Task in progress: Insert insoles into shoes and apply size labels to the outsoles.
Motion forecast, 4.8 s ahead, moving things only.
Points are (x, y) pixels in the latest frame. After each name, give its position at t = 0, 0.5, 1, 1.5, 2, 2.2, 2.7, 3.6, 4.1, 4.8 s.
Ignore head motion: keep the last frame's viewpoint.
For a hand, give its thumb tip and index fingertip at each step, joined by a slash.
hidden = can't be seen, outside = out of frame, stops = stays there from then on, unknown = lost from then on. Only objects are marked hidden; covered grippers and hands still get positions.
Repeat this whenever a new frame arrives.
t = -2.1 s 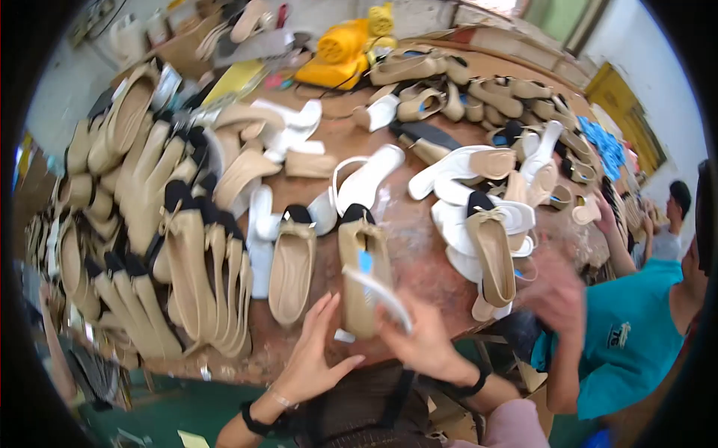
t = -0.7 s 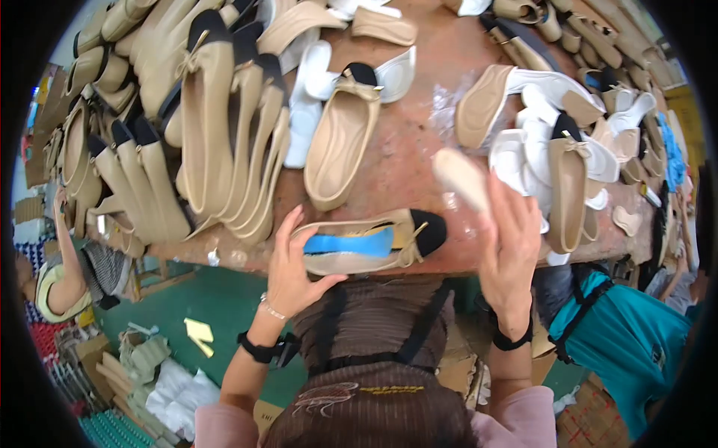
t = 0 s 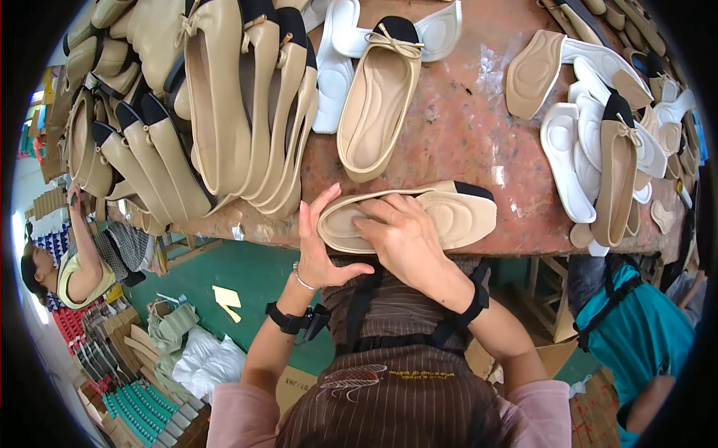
beige flat shoe with black toe: (404, 218) (405, 222) (407, 201) (423, 196) (424, 190) (423, 191) (426, 187) (414, 185) (378, 54) (375, 68)
beige insole with white underside: (415, 220) (416, 221) (420, 190) (429, 186) (430, 180) (420, 197) (416, 202) (403, 204) (367, 73) hidden
beige flat shoe with black toe: (616, 170) (616, 170) (616, 170) (616, 170) (616, 170) (616, 170) (616, 170) (616, 170) (626, 180) (385, 40)
left hand: (375, 272)/(297, 197) (357, 246)/(353, 204) (365, 234)/(352, 208) (422, 204)/(397, 169) (422, 207)/(388, 163) (435, 271)/(386, 193) (430, 261)/(380, 200) (413, 253)/(376, 200) (364, 179)/(338, 172) (356, 182)/(313, 152)
right hand: (375, 239)/(362, 219) (363, 248)/(340, 227) (410, 232)/(391, 216) (419, 213)/(465, 166) (431, 181)/(476, 126) (425, 212)/(442, 169) (421, 192)/(430, 156) (407, 164)/(415, 151) (598, 235)/(608, 224) (340, 187)/(341, 164)

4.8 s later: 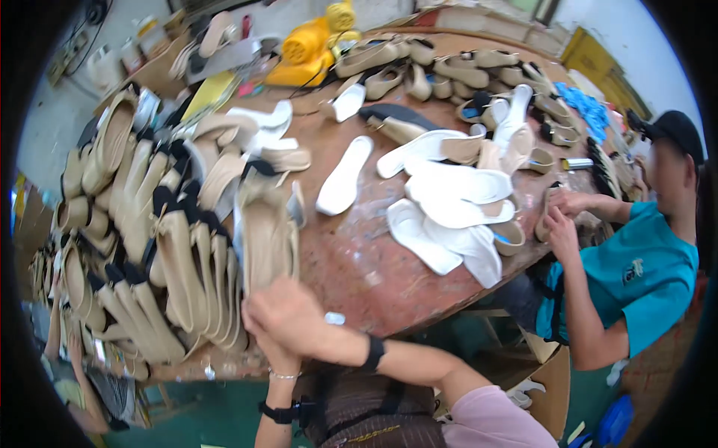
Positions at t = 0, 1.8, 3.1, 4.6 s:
beige flat shoe with black toe: (267, 241) (67, 217) hidden hidden
beige flat shoe with black toe: (280, 249) (69, 224) hidden hidden
beige flat shoe with black toe: (265, 224) (64, 207) hidden hidden
beige flat shoe with black toe: hidden hidden (310, 302) (311, 325)
left hand: (284, 317)/(251, 303) (68, 252)/(55, 243) (237, 354)/(208, 317) (286, 368)/(283, 361)
right hand: (264, 314)/(259, 300) (385, 103)/(388, 80) (327, 269)/(325, 263) (491, 132)/(488, 97)

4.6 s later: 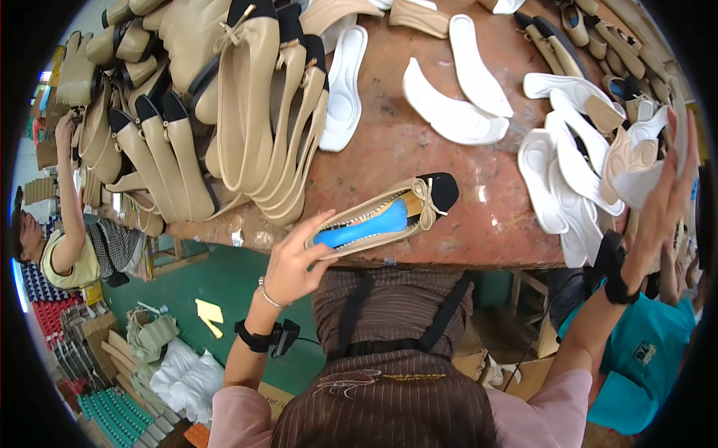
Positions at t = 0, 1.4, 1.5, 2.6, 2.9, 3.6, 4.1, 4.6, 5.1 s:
beige flat shoe with black toe: (384, 218) (384, 225) (386, 224) (400, 209) (406, 210) (409, 206) (410, 206) (408, 205) (402, 201)
beige insole with white underside: (656, 168) (392, 223) (394, 221) (407, 201) (410, 201) (399, 217) stops
left hand: (332, 261)/(332, 252) (336, 251)/(330, 220) (332, 245)/(328, 223) (401, 213)/(380, 191) (405, 220)/(374, 176) (408, 272)/(364, 218) (411, 270)/(369, 215) (406, 269)/(370, 216) (404, 269)/(369, 207)
right hand: (674, 144)/(683, 114) (345, 262)/(327, 251) (346, 262)/(330, 253) (405, 213)/(442, 190) (412, 191)/(449, 160) (405, 207)/(409, 175) (391, 209)/(405, 171) (397, 184)/(407, 160) (414, 197)/(405, 172)

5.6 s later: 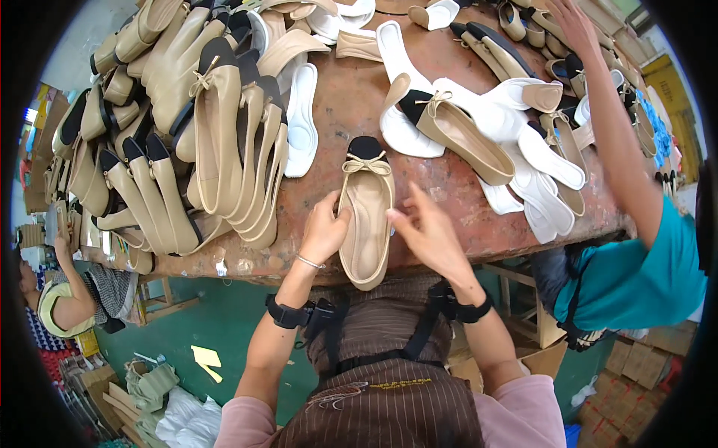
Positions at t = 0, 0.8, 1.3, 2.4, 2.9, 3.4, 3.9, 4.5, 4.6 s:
beige flat shoe with black toe: (366, 213) (344, 215) (357, 214) (84, 103) hidden hidden hidden hidden hidden
beige insole with white underside: (366, 227) (346, 228) (362, 226) hidden hidden hidden hidden hidden hidden
beige flat shoe with black toe: (460, 137) (460, 137) (444, 110) (79, 87) hidden hidden hidden hidden hidden
beige flat shoe with black toe: (499, 49) (499, 49) (499, 49) (499, 49) (499, 49) (505, 36) (337, 186) (341, 224) (336, 226)
beige insole with white underside: (404, 129) (404, 129) (404, 129) (392, 135) (402, 140) (402, 140) (402, 140) (438, 159) (468, 155)
left hand: (348, 205)/(346, 192) (341, 226)/(353, 214) (357, 232)/(343, 207) (96, 37)/(99, 44) (89, 145)/(76, 139) (135, 198)/(93, 172) (345, 237)/(323, 182) (314, 246)/(310, 214) (320, 264)/(311, 231)
right hand: (402, 210)/(418, 184) (381, 229)/(384, 190) (437, 190)/(448, 176) (388, 166)/(390, 138) (508, 96)/(507, 76) (514, 57)/(529, 37) (351, 208)/(350, 212) (439, 138)/(443, 128) (468, 140)/(466, 123)

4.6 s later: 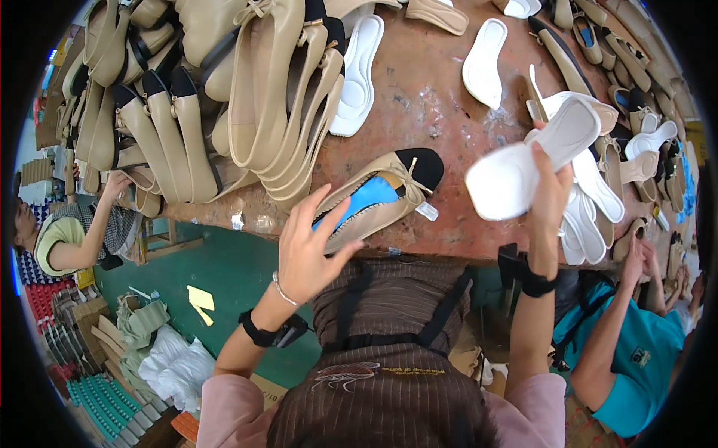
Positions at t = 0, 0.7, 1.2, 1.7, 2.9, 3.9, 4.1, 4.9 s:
beige flat shoe with black toe: (376, 199) (384, 225) (384, 225) (387, 224) (423, 201) (426, 193) stops
beige insole with white underside: (532, 159) (412, 219) (400, 229) (394, 225) (427, 186) (422, 206) stops
left hand: (350, 238)/(347, 201) (360, 258)/(326, 202) (358, 268)/(295, 203) (356, 257)/(334, 191) (402, 194)/(386, 200) (412, 276)/(412, 259) (411, 278)/(412, 261) (411, 281)/(415, 266)
right hand: (535, 144)/(536, 125) (389, 246)/(379, 221) (352, 246)/(345, 225) (346, 255)/(327, 232) (419, 198)/(460, 172) (425, 210)/(417, 181) (430, 189)/(424, 162) (432, 193)/(444, 155)

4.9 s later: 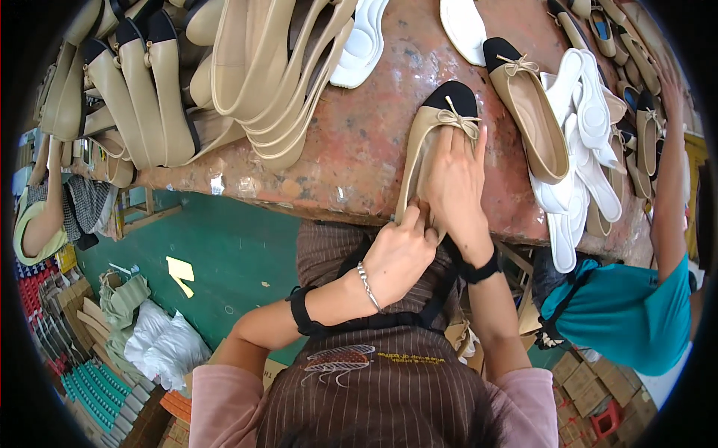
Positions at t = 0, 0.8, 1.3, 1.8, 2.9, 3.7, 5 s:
beige flat shoe with black toe: (435, 159) (440, 159) (433, 119) outside outside stops
beige insole with white underside: (426, 174) (434, 180) (428, 132) (217, 13) outside outside hidden
beige flat shoe with black toe: (527, 110) (527, 110) (531, 102) (535, 109) (440, 98) hidden hidden
beige flat shoe with black toe: hidden hidden (563, 62) (563, 62) (558, 56) (567, 72) (406, 165)
beige insole with white underside: (462, 28) (462, 28) (462, 28) (462, 28) (462, 28) (462, 28) (586, 134)
left hand: (411, 252)/(416, 237) (414, 248)/(413, 236) (385, 266)/(365, 244) (255, 83)/(235, 91) (445, 172)/(440, 161) unknown
right hand: (438, 158)/(454, 118) (436, 144)/(440, 143) (546, 160)/(542, 134) (560, 140)/(561, 138) (571, 93)/(570, 90) (568, 96)/(574, 78) (582, 136)/(580, 85)

